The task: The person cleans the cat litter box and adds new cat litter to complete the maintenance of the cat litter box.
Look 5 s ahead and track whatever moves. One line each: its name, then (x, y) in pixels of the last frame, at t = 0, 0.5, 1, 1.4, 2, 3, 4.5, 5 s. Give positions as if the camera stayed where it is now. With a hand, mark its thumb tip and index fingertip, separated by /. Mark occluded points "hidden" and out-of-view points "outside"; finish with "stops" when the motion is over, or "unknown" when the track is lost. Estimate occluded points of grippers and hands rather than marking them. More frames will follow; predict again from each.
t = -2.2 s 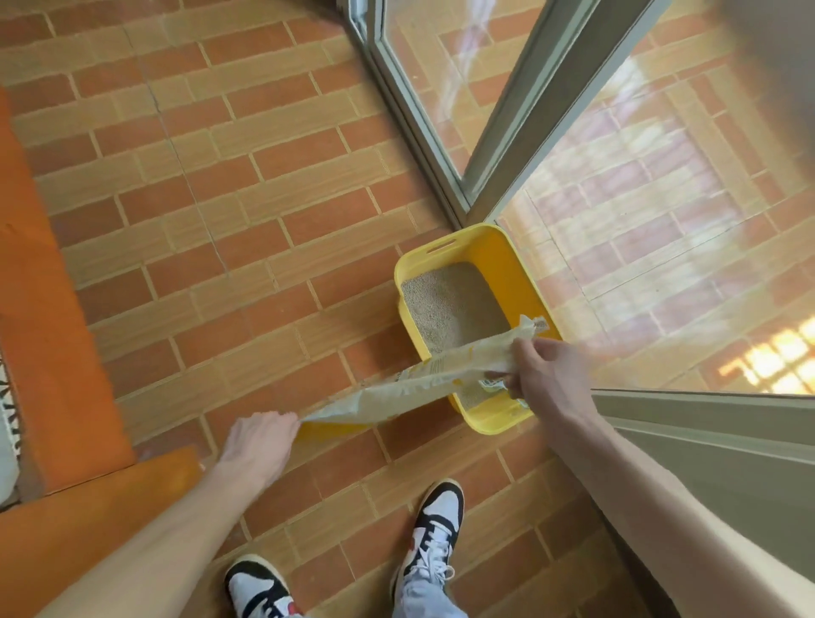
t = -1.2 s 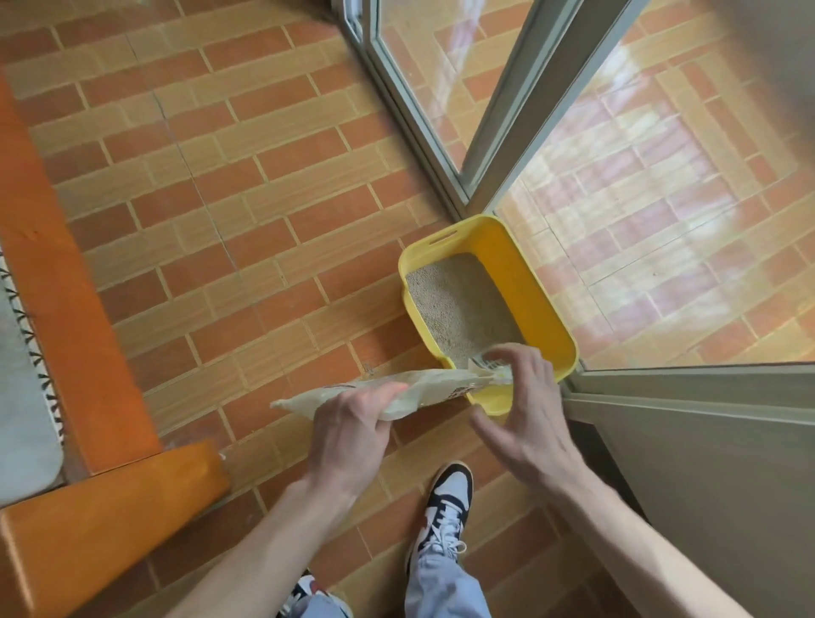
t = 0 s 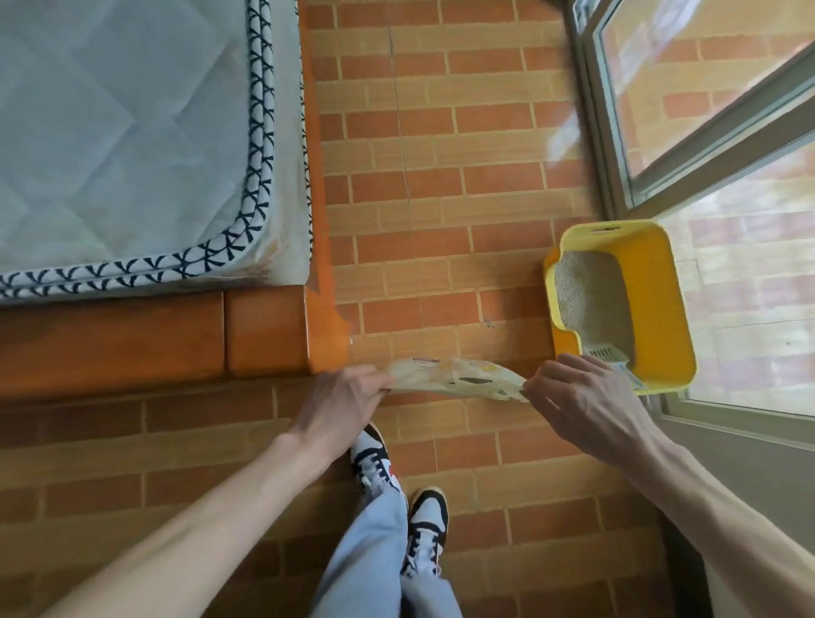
white and yellow cat litter bag: (452, 378) (363, 421) (251, 467) (201, 460) (198, 414) stops
left hand: (384, 396)/(396, 380) (268, 469)/(270, 455) (101, 532)/(96, 522) (39, 509)/(40, 500) (59, 434)/(62, 433) outside unknown
right hand: (526, 390)/(533, 394) (426, 440)/(435, 444) (241, 497)/(262, 490) (164, 485)/(188, 482) (185, 407)/(194, 410) outside unknown

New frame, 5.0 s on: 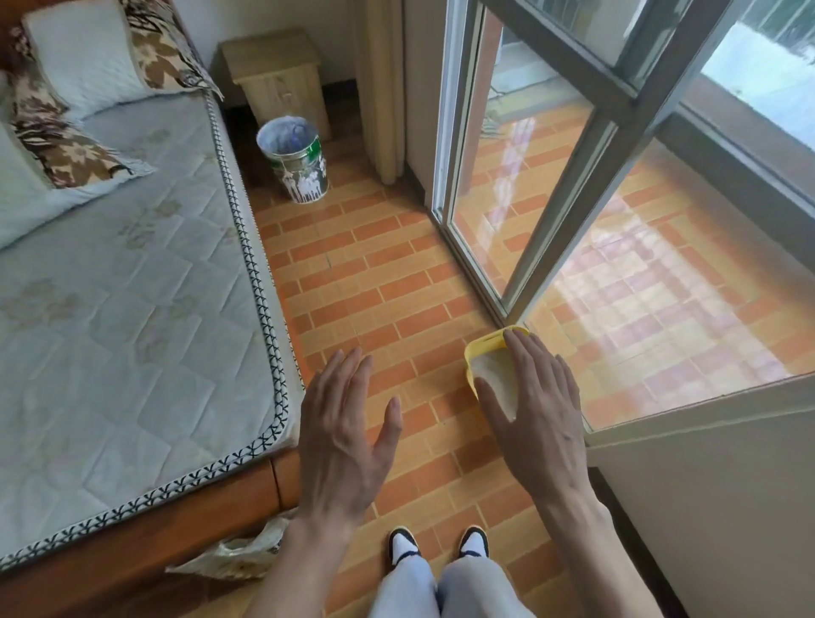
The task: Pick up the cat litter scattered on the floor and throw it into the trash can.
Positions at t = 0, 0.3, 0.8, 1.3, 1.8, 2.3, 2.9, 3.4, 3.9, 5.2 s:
left hand: (393, 396)/(371, 359) (401, 371)/(384, 343) (416, 403)/(405, 387) (412, 414)/(402, 400) (406, 417)/(397, 405) (396, 426)/(401, 418) (392, 429)/(403, 422) (397, 425)/(413, 420) (410, 423)/(424, 421) (413, 433)/(427, 428)
right hand: (482, 377)/(512, 330) (472, 373)/(495, 335) (455, 398)/(464, 374) (441, 416)/(447, 396) (437, 419)/(442, 402) (432, 434)/(431, 424) (428, 439)/(425, 437) (412, 438)/(418, 442) (417, 440)/(423, 443) (418, 446)/(424, 449)

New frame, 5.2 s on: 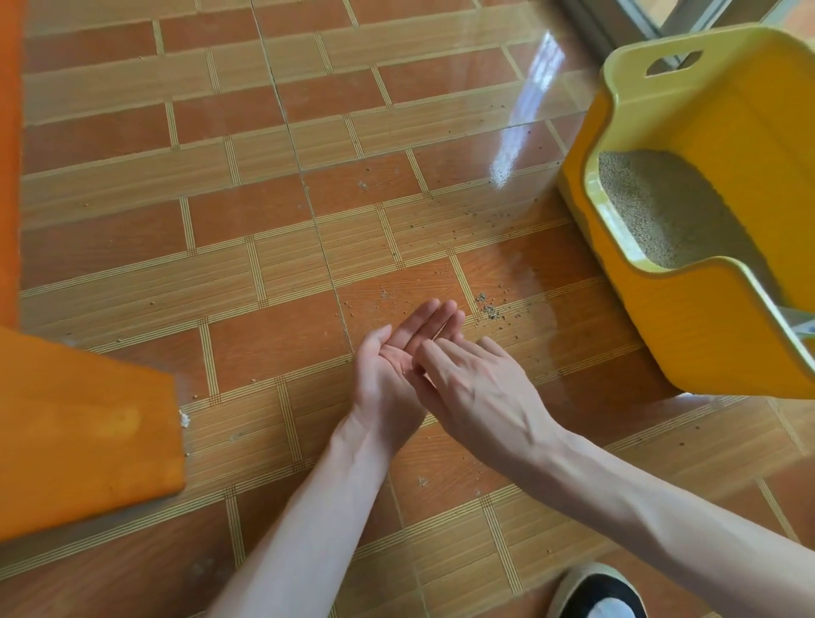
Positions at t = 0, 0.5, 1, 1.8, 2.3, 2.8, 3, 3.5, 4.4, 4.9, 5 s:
small bunch of grey cat litter granules: (488, 307) (385, 369) (365, 368) (361, 371) (358, 369) (356, 366) (329, 361) (325, 365) (349, 367) (369, 366) (373, 365)
left hand: (401, 325)/(448, 309) (382, 319)/(424, 298) (361, 322)/(400, 298) (355, 324)/(395, 301) (386, 331)/(421, 307) (350, 322)/(386, 297) (322, 317)/(355, 287) (316, 323)/(349, 291) (337, 323)/(372, 297) (364, 318)/(396, 288) (369, 314)/(401, 283)
right hand: (417, 362)/(436, 375) (485, 356)/(496, 367) (451, 390)/(459, 392) (459, 351)/(459, 353) (384, 337)/(399, 349) (440, 320)/(455, 336) (440, 313)/(463, 319) (397, 342)/(428, 322) (445, 313)/(449, 326) (368, 319)/(382, 325) (372, 322)/(387, 328)

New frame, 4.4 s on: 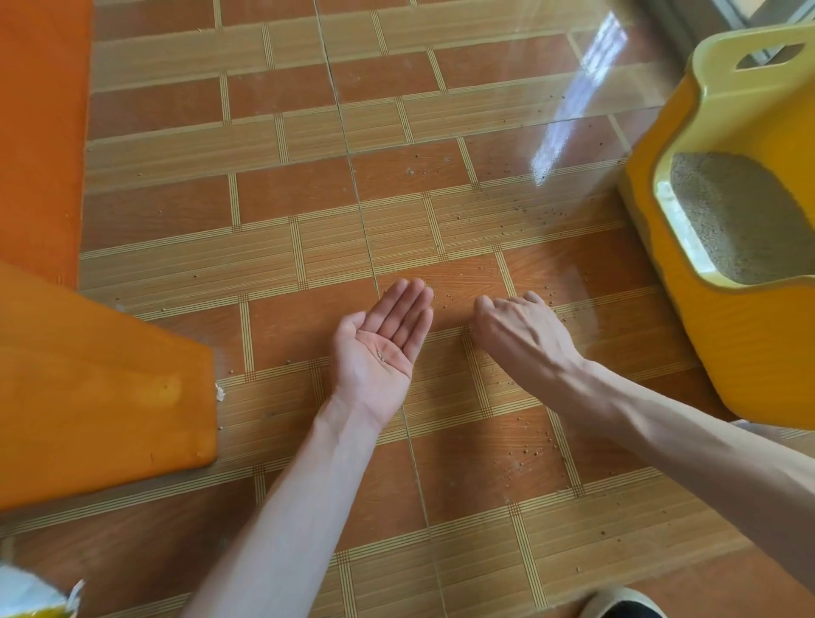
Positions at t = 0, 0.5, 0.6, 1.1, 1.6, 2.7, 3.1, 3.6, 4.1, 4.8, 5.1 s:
small bunch of grey cat litter granules: (382, 357) (403, 359) (408, 359) (430, 361) (459, 417) (462, 400) (463, 395) (442, 363) (443, 361) (450, 355) (452, 353)
left hand: (377, 312)/(415, 288) (404, 309)/(440, 281) (409, 306)/(447, 276) (429, 314)/(475, 295) (459, 365)/(512, 352) (469, 369)/(504, 357) (465, 354)/(509, 337) (440, 318)/(486, 306) (438, 320)/(482, 307) (467, 327)/(499, 306) (451, 317)/(497, 304)
right hand: (487, 311)/(490, 325) (413, 310)/(426, 318) (417, 314)/(431, 322) (534, 323)/(553, 339) (512, 454)/(551, 421) (482, 371)/(493, 379) (510, 359)/(523, 368) (523, 321)/(564, 313) (563, 310)/(559, 319) (459, 329)/(471, 341) (549, 272)/(560, 296)

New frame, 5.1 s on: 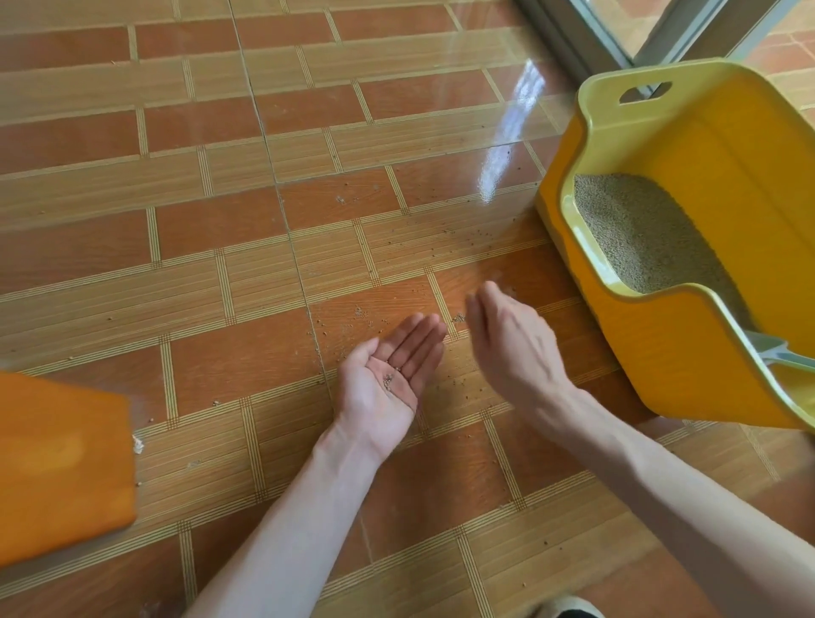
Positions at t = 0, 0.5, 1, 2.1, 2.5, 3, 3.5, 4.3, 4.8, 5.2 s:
small bunch of grey cat litter granules: (387, 378) (381, 380) (380, 381) (377, 383) (371, 383) (374, 384) (370, 383) (360, 188) hidden hidden
left hand: (384, 342)/(427, 327) (379, 339)/(424, 322) (379, 340)/(420, 323) (374, 341)/(417, 323) (368, 341)/(412, 323) (372, 340)/(416, 323) (366, 340)/(411, 322) (348, 117)/(432, 80) unknown
right hand: (471, 294)/(484, 316) (454, 304)/(481, 308) (506, 300)/(514, 319) (474, 310)/(485, 328) (483, 318)/(489, 329) (486, 324)/(482, 330) (479, 319)/(487, 337) (545, 92)/(543, 178) unknown

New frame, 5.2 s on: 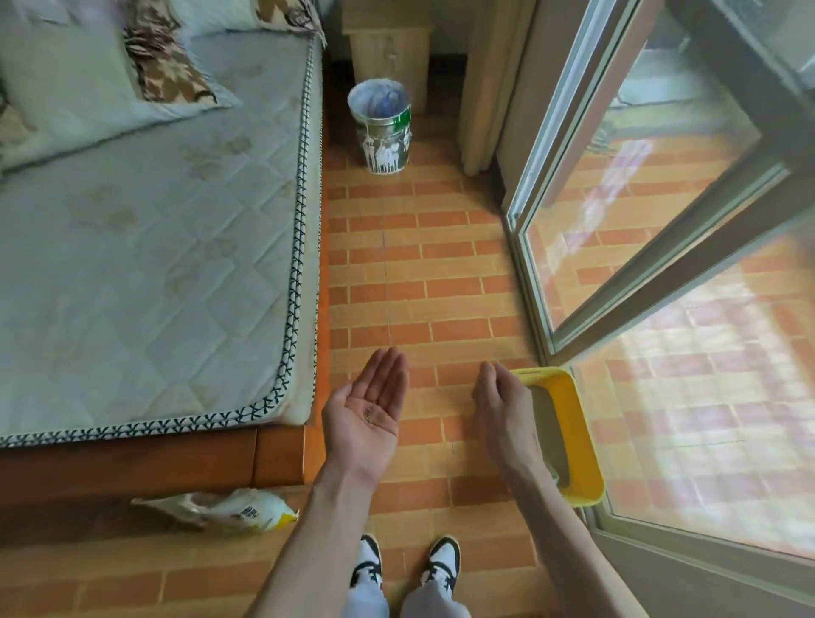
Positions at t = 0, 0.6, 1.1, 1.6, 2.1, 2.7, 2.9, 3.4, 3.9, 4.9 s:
small bunch of grey cat litter granules: (372, 414) (317, 342) (309, 236) (349, 106) (372, 46) outside outside outside outside outside
left hand: (362, 380)/(392, 358) (303, 309)/(339, 281) (294, 204)/(330, 178) (342, 77)/(372, 59) (361, 19)/(388, 7) outside outside outside outside outside
right hand: (486, 364)/(484, 397) (440, 285)/(435, 321) (412, 170)/(405, 201) (439, 54)/(434, 74) outside/(434, 9) outside outside outside outside outside

